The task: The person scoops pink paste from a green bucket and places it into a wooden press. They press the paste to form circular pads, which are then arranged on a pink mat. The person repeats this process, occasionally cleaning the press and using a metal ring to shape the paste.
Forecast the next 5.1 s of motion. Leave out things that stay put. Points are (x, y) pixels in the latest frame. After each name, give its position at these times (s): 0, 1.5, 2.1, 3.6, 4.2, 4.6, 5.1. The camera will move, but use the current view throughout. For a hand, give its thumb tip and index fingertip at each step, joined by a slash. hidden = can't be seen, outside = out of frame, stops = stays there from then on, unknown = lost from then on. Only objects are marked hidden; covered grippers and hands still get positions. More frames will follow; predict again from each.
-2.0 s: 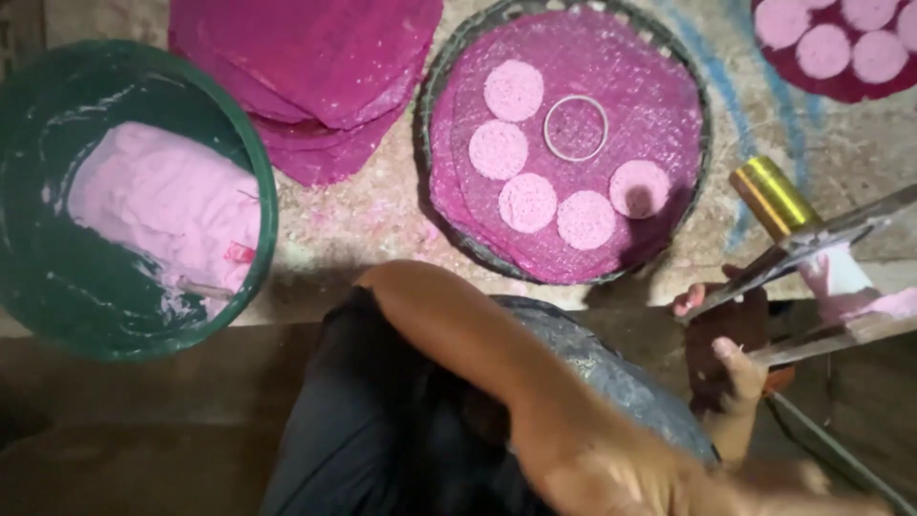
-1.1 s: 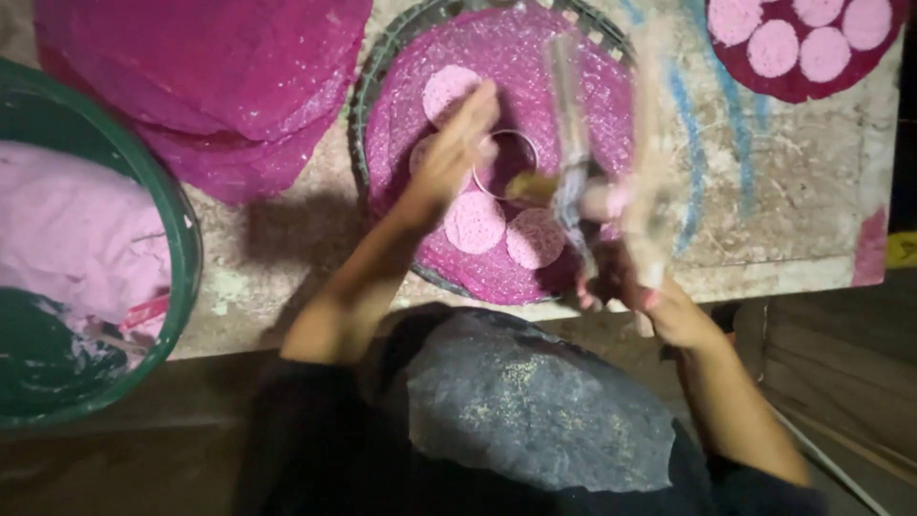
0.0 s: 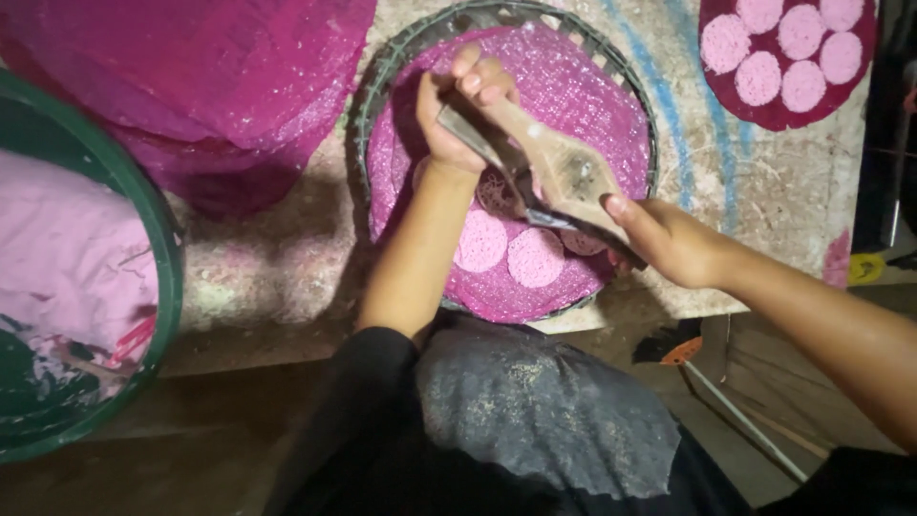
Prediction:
wooden press with brass cylinder: (556, 175) (548, 161) (702, 189) (581, 144) (597, 128) (600, 146) (620, 114)
thin metal shaping ring: (503, 192) (503, 192) (510, 185) hidden (569, 166) stops
left hand: (427, 71)/(455, 80) (466, 75)/(498, 77) (505, 219)/(500, 132) (467, 25)/(503, 61) (501, 10)/(523, 42) (506, 32)/(530, 63) outside/(569, 24)
right hand: (612, 197)/(612, 252) (606, 210)/(570, 195) (717, 273)/(666, 214) (633, 164)/(636, 222) (641, 154)/(639, 183) (646, 161)/(649, 210) (667, 140)/(663, 176)

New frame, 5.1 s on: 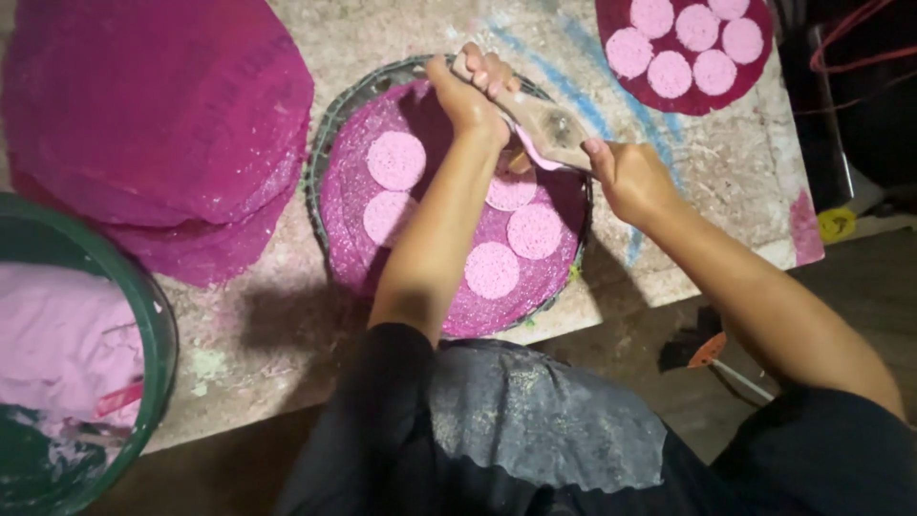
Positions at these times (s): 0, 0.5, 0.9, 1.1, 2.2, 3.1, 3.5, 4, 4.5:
wooden press with brass cylinder: (542, 129) (567, 121) (650, 147) (669, 173) (508, 262) (402, 432) (419, 312) (139, 457) outside
thin metal shaping ring: (509, 183) (509, 183) (507, 179) (506, 181) (446, 132) stops
paste-covered spatula: (97, 437) (97, 437) (97, 437) (97, 437) (97, 437) hidden hidden hidden (142, 377)
left hand: (438, 45)/(473, 65) (480, 119)/(490, 123) (484, 198)/(506, 161) (478, 203)/(500, 167) (515, 300)/(537, 205) (333, 398)/(334, 375) (382, 358)/(394, 333) (153, 514)/(186, 500) outside
right hand: (590, 142)/(602, 175) (610, 147)/(601, 186) (671, 201)/(621, 205) (683, 227)/(635, 221) (567, 318)/(585, 288) (573, 502)/(584, 445) (533, 288)/(529, 308) (77, 380)/(22, 419) (180, 362)/(178, 352)

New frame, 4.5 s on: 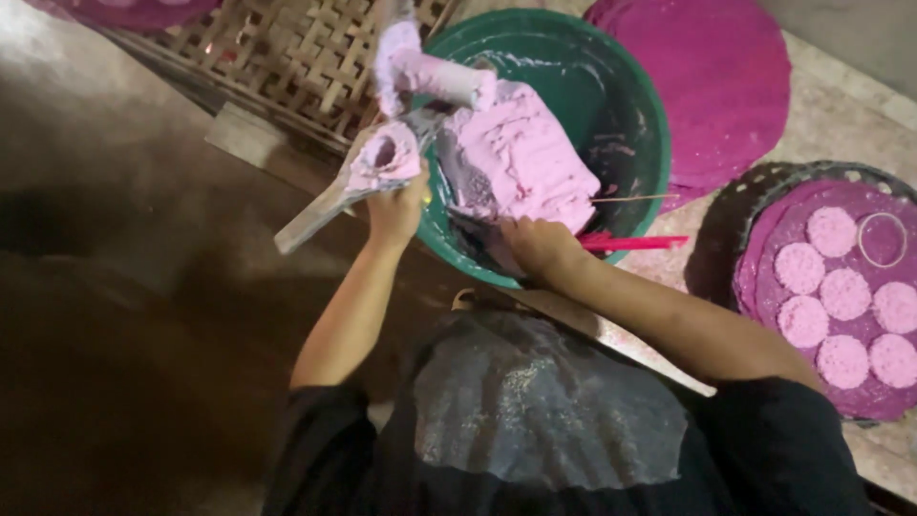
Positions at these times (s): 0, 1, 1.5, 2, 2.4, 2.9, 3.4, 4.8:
wooden press with brass cylinder: (394, 129) (469, 156) (452, 88) (454, 72) (433, 104) (430, 63) (439, 48) (436, 101)
paste-covered spatula: (484, 229) (507, 173) (521, 185) (534, 158) (602, 35) (534, 78) (529, 89) (471, 124)
left hand: (422, 167)/(420, 172) (470, 173)/(468, 134) (476, 116)/(437, 32) (464, 105)/(444, 58) (429, 163)/(436, 129) (457, 143)/(457, 113) (464, 118)/(464, 91) (445, 121)/(397, 51)
right hand: (514, 240)/(515, 232) (574, 217)/(554, 193) (548, 212)/(537, 180) (542, 191)/(537, 156) (645, 90)/(636, 39) (571, 126)/(563, 79) (564, 143)/(559, 102) (533, 179)/(507, 126)

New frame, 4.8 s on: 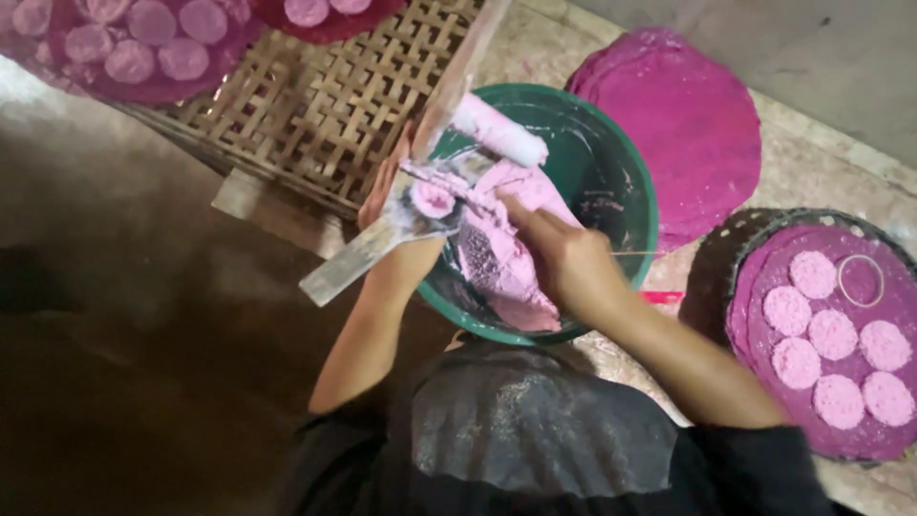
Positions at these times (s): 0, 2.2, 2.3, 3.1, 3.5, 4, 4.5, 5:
wooden press with brass cylinder: (437, 172) (848, 416) (879, 441) outside outside outside (865, 380) (871, 342)
thin metal shaping ring: (861, 281) (861, 281) (861, 281) (861, 281) (861, 281) (750, 316) (783, 323) (783, 323)
round dark woven tray: (837, 333) (837, 333) (788, 324) (791, 333) (801, 324) stops
pink mesh mat with paste pads: (837, 338) (837, 338) (789, 327) (801, 333) (808, 328) stops
paste-covered spatula: (473, 198) hidden hidden hidden hidden hidden hidden (523, 294)
left hand: (446, 189)/(401, 130) (837, 289)/(855, 259) (770, 222)/(759, 191) (681, 316)/(685, 263) (703, 367)/(720, 285) (723, 351)/(746, 271) (819, 291)/(803, 263) (812, 237)/(838, 224)
right hand: (532, 244)/(506, 197) (811, 506)/(802, 454) (796, 494)/(817, 458) (882, 483)/(891, 438) (874, 483)/(881, 444) (871, 483)/(880, 446) outside/(820, 422) outside/(846, 411)

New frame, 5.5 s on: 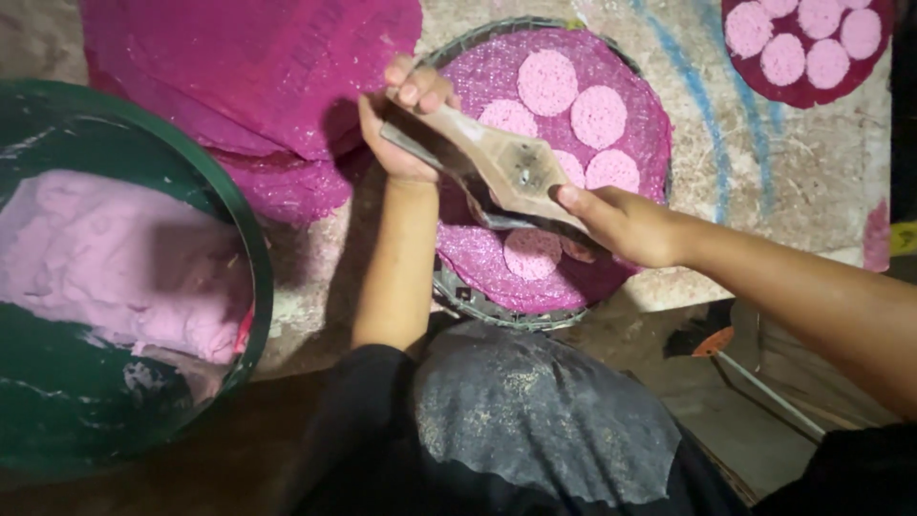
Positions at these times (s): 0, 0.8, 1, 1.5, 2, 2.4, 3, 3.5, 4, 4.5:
wooden press with brass cylinder: (509, 175) (503, 164) (530, 167) (520, 143) (633, 167) (685, 203) (674, 201) (508, 167) (436, 131) (455, 102)
thin metal shaping ring: (497, 199) (497, 199) (497, 199) (497, 199) (500, 194) (499, 193) (444, 152) stops
left hand: (367, 97)/(392, 90) (374, 62)/(406, 66) (407, 72)/(436, 74) (408, 45)/(432, 44) (490, 234)/(490, 153) (499, 229)/(479, 151) (459, 178)/(422, 98) (335, 68)/(422, 40) (261, 69)/(317, 85) (289, 27)/(340, 51)
right hand: (567, 192)/(577, 239) (559, 188)/(569, 237) (586, 183)/(599, 240) (573, 166)/(569, 180) (681, 257)/(614, 208) (710, 289)/(653, 243) (700, 281)/(646, 239) (569, 178)/(558, 232) (492, 133)/(523, 173) (508, 110)/(525, 133)

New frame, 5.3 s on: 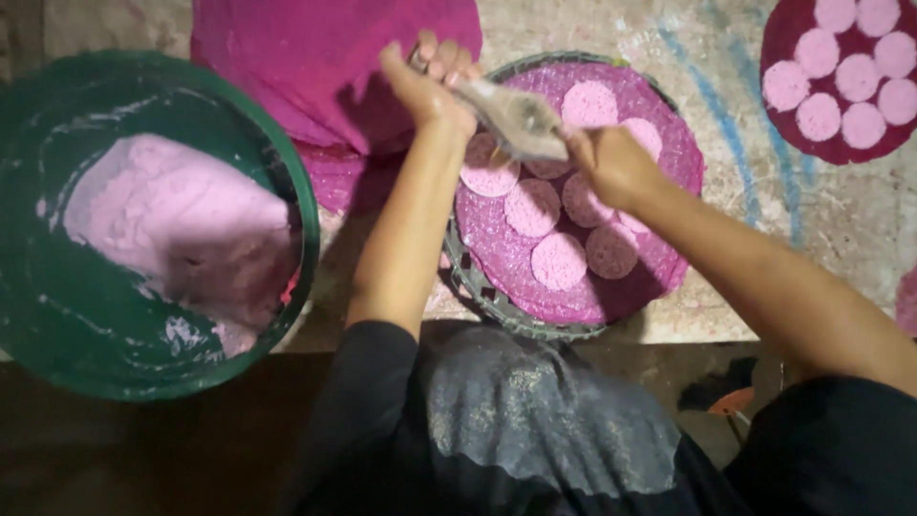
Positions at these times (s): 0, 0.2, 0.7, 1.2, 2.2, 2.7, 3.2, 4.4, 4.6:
wooden press with brass cylinder: (513, 118) (513, 109) (555, 90) (650, 149) (672, 145) (345, 57) (330, 62) stops
thin metal shaping ring: (489, 166) (489, 166) (489, 166) (486, 164) (439, 142) (387, 270) hidden hidden hidden
pink mesh mat with paste pads: (579, 193) (579, 193) (579, 193) (579, 193) (579, 193) (579, 193) (568, 191) (782, 166) (855, 163)
left hand: (387, 28)/(424, 52) (395, 6)/(432, 28) (471, 130)/(455, 85) (460, 186)/(482, 146) (457, 181)/(397, 87) (406, 289)/(364, 229) (455, 239)/(444, 211) (707, 77)/(698, 70) (818, 63)/(810, 60)
right hand: (566, 133)/(572, 173) (568, 117)/(582, 159) (590, 109)/(581, 154) (675, 212)/(622, 220) (682, 213)/(633, 216) (343, 97)/(369, 61) (660, 121)/(668, 113) outside outside

